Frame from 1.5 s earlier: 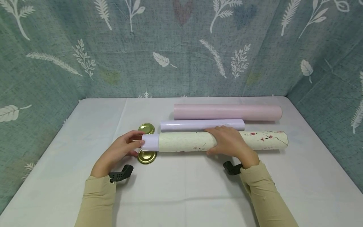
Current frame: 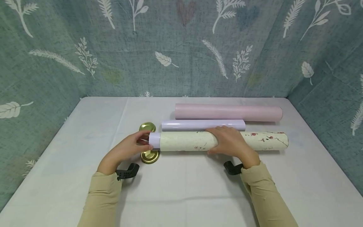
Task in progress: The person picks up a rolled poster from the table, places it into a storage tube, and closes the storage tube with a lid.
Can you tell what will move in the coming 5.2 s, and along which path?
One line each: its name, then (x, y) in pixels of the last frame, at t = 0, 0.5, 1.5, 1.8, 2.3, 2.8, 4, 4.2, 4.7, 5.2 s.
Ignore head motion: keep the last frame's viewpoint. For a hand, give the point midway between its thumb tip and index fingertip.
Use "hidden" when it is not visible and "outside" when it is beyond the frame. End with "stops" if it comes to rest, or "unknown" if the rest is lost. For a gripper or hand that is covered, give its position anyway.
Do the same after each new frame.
left hand: (147, 139) (148, 140) (153, 140) (155, 140) (156, 140) (157, 139) (156, 140) (155, 141) (149, 146) (147, 147)

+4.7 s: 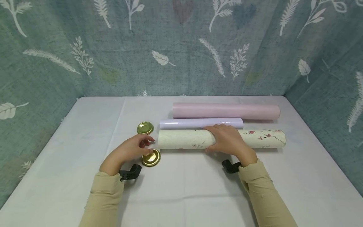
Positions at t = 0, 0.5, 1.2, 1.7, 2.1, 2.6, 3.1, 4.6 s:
gold metal lid: (151, 158) (149, 155) (151, 153) (152, 151) (149, 149) (144, 147) (146, 143) (153, 139)
left hand: (147, 146) (145, 147) (148, 147) (149, 150) (147, 146) (141, 148) (141, 148) (147, 132)

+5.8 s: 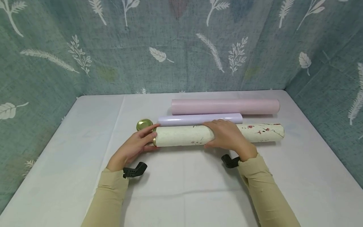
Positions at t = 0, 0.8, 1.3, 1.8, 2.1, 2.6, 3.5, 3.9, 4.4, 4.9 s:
cream floral storage tube: (219, 135) (219, 134) (219, 135) (218, 134) (219, 135) (220, 136) (222, 140) (223, 144) stops
gold metal lid: (154, 137) (154, 137) (155, 137) (155, 138) (156, 138) (157, 140) (158, 141) (156, 147) stops
right hand: (197, 136) (197, 135) (197, 135) (197, 136) (197, 136) (197, 137) (200, 135) (202, 130) (210, 117) (206, 107)

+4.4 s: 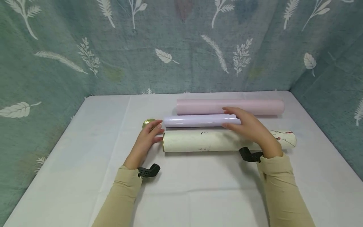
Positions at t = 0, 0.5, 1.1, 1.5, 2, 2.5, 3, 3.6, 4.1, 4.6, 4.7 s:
rolled lavender poster: (204, 120) (204, 120) (201, 126) (201, 128) (199, 127) (199, 124) (188, 122) (180, 121) (173, 121) (170, 123) (170, 123)
pink storage tube: (230, 107) (230, 107) (230, 109) (231, 112) (235, 108) (237, 106) (241, 114) (244, 117) stops
left hand: (155, 123) (158, 124) (157, 132) (157, 131) (156, 129) (153, 123) (144, 117) (136, 117) stops
right hand: (215, 116) (211, 106) (211, 105) (212, 110) (218, 108) (222, 106) (225, 113) (228, 117) stops

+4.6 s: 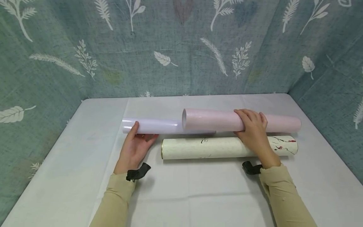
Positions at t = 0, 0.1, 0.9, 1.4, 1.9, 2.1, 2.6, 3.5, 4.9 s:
rolled lavender poster: (169, 127) (169, 127) (150, 124) (137, 120) (129, 119) (128, 119) (130, 119) (136, 122) (151, 122)
left hand: (133, 122) (134, 121) (113, 118) (97, 119) (89, 122) (88, 122) (90, 122) (94, 121) (103, 119)

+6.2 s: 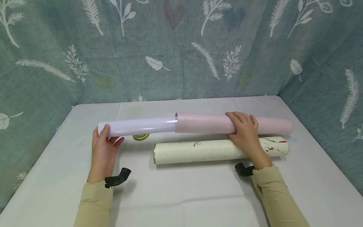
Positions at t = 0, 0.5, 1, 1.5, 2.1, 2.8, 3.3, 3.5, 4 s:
rolled lavender poster: (151, 125) (152, 126) (152, 125) (153, 125) (154, 126) (154, 127) (157, 128) stops

